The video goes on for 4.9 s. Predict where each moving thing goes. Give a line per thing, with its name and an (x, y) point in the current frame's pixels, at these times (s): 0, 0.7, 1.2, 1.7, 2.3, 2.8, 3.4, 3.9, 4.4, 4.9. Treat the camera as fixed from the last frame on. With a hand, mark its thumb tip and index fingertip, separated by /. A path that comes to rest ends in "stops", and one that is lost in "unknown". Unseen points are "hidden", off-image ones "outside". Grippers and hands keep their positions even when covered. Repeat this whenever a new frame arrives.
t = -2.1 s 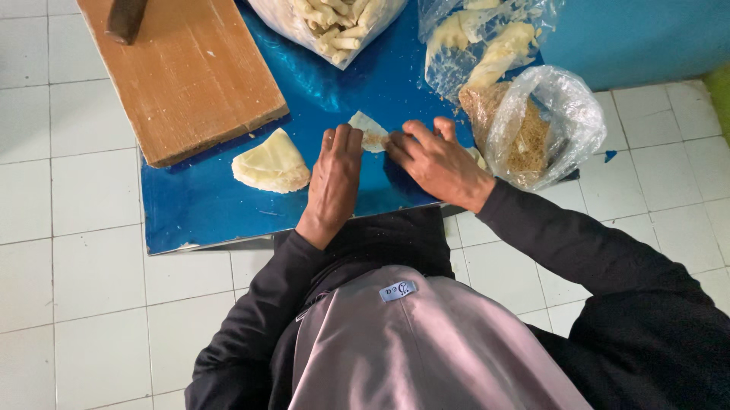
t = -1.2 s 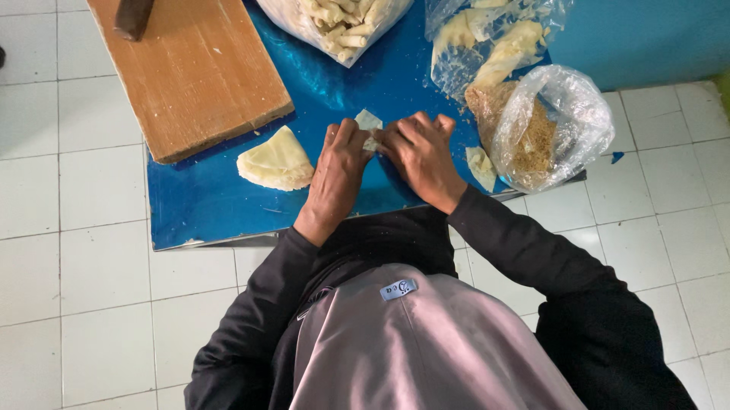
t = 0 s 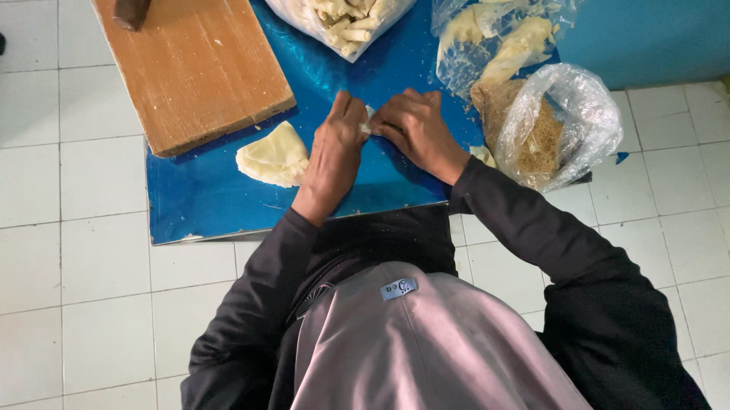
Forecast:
stack of pale pastry wrappers: (274, 158) (274, 158) (274, 158) (274, 158) (274, 158) (282, 156) (295, 150) (328, 170) (396, 185) (347, 108)
thin pastry wrapper: (368, 123) (369, 119) (369, 115) (366, 105) (369, 97) hidden hidden hidden hidden hidden
left hand: (365, 134)/(361, 124) (358, 125)/(359, 120) (351, 123)/(357, 113) (351, 118)/(354, 83) (251, 160)/(229, 138) (277, 173)/(248, 149) (293, 153)/(271, 134) (298, 164)/(289, 129) (289, 154)/(280, 119) (299, 144)/(300, 124)
right hand: (373, 129)/(377, 127) (372, 126)/(374, 119) (375, 118)/(373, 108) (385, 113)/(368, 103) (372, 107)/(366, 92) (322, 51)/(325, 47) (308, 145)/(310, 138) (331, 168)/(327, 123) (404, 169)/(414, 129) (354, 97)/(365, 83)

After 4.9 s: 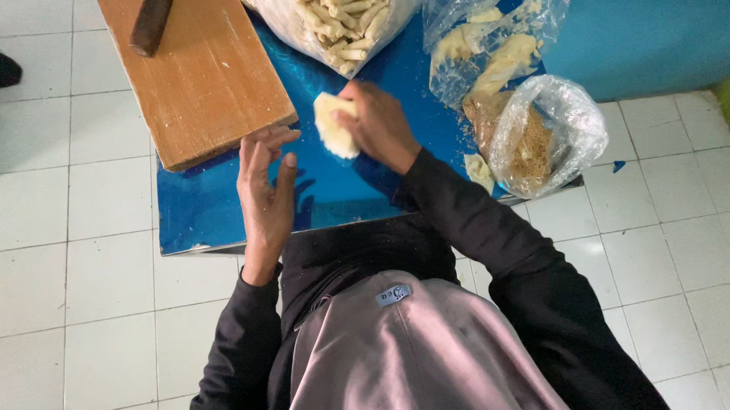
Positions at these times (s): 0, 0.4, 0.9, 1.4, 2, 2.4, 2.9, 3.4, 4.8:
stack of pale pastry wrappers: (336, 124) (408, 134) (346, 142) (296, 163) (269, 165) (256, 165) stops
thin pastry wrapper: hidden hidden hidden (394, 130) (373, 152) stops
left hand: (293, 155)/(293, 138) (352, 151)/(356, 122) (334, 147)/(334, 131) (287, 159)/(272, 144) (258, 163)/(236, 142) (283, 172)/(257, 139) (361, 181)/(356, 153) (360, 162)/(353, 155) (354, 156)/(350, 138)
right hand: (343, 115)/(353, 101) (410, 121)/(412, 110) (357, 141)/(361, 130) (416, 117)/(413, 116) (465, 88)/(437, 79) (449, 63)/(431, 64) (439, 110)/(403, 113) (410, 144)/(390, 132) (527, 133)/(528, 134)

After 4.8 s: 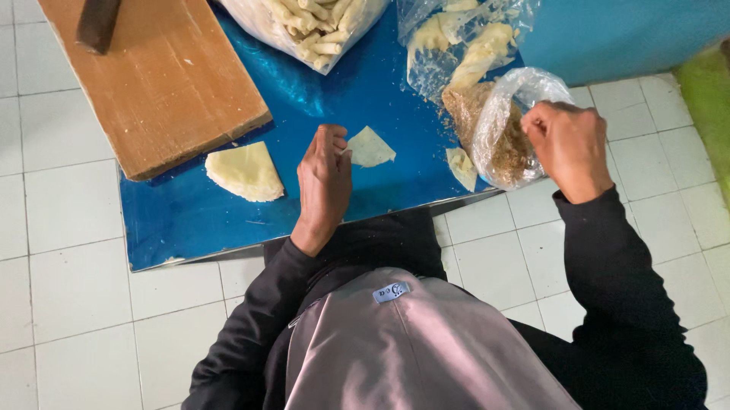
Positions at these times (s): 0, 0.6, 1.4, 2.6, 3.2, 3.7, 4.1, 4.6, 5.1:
thin pastry wrapper: (368, 148) (365, 144) (370, 142) (368, 137) (368, 137) (367, 136) (364, 134) (369, 129) (365, 121)
left hand: (347, 152)/(343, 133) (356, 148)/(351, 128) (356, 149)/(353, 134) (362, 136)/(362, 131) (365, 142)/(363, 134) (364, 138)/(360, 134) (363, 142)/(362, 128) (363, 131)/(365, 122) (327, 127)/(329, 109)
right hand: (523, 121)/(524, 122) (380, 159)/(363, 149) (416, 179)/(384, 164) (378, 137)/(379, 134) (370, 149)/(374, 143) (372, 141)/(375, 135) (373, 137)/(374, 132) (379, 132)/(376, 122) (374, 128)/(373, 118)

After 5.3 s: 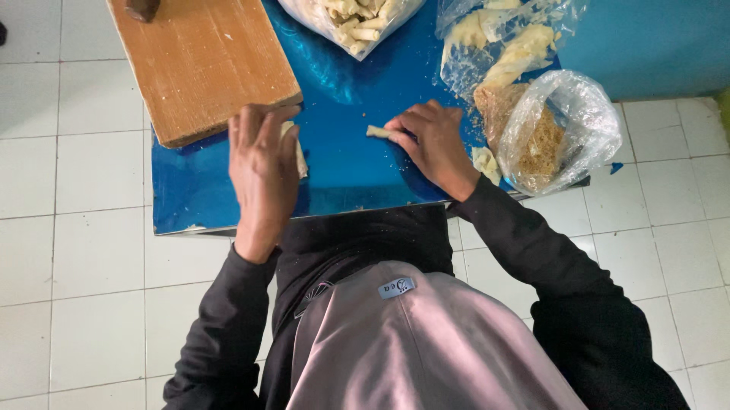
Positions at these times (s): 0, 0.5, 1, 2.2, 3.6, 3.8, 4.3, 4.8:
stack of pale pastry wrappers: (297, 151) (279, 147) (296, 145) stops
thin pastry wrapper: hidden hidden hidden (391, 112) (397, 152) (397, 152) (391, 153) (390, 156)
left hand: (295, 130)/(289, 112) (258, 152)/(242, 128) (282, 141)/(266, 131) (283, 148)/(258, 129) (389, 191)/(389, 159) (389, 193)/(389, 163) (387, 189)/(387, 163) (358, 157)/(352, 152)
right hand: (392, 136)/(392, 129) (407, 10)/(380, 12) (303, 140)/(306, 132) (416, 98)/(407, 98) (487, 50)/(461, 60) (452, 119)/(410, 121) (425, 149)/(388, 133) (444, 148)/(412, 144)

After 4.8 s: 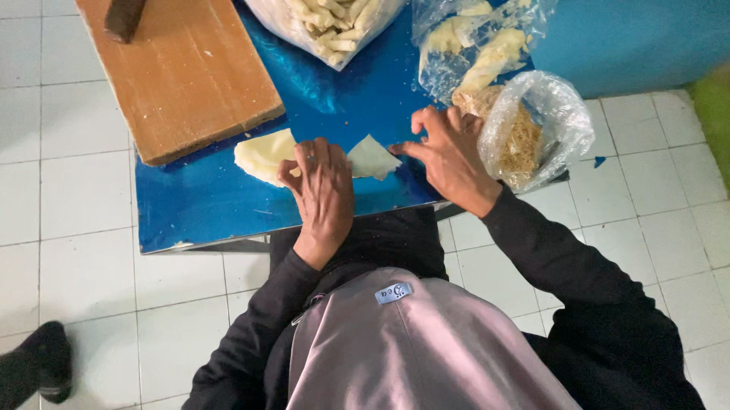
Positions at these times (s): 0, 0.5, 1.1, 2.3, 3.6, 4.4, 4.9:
left hand: (343, 165)/(336, 160) (341, 169)/(344, 163) (348, 168)/(344, 147) (367, 173)/(368, 163) (369, 164)/(366, 157) (367, 171)/(367, 159) (363, 169)/(370, 153)
right hand: (425, 152)/(394, 150) (524, 136)/(520, 133) (433, 145)/(436, 145) (401, 165)/(402, 161) (378, 158)/(382, 159) (377, 162)/(376, 158) (376, 160)/(377, 154)

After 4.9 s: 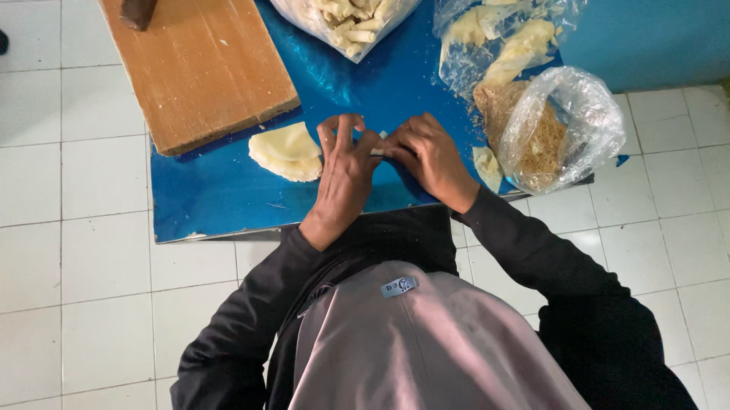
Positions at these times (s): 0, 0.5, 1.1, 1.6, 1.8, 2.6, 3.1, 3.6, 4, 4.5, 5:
thin pastry wrapper: hidden hidden hidden hidden hidden hidden (371, 94) (389, 138) stops
left hand: (374, 158)/(381, 143) (375, 152)/(379, 133) (373, 158)/(373, 139) (371, 149)/(374, 130) (352, 162)/(365, 124) (269, 141)/(263, 124) (275, 139)/(261, 118) (370, 171)/(374, 144) (372, 173)/(383, 147) (380, 171)/(382, 149) (381, 164)/(377, 147)
right hand: (387, 150)/(388, 144) (393, 144)/(393, 137) (398, 147)/(391, 138) (391, 149)/(386, 135) (389, 147)/(382, 133) (314, 110)/(310, 88) (371, 86)/(369, 81) (464, 100)/(443, 87) (477, 53)/(452, 46) (461, 93)/(421, 93) (417, 129)/(388, 119)

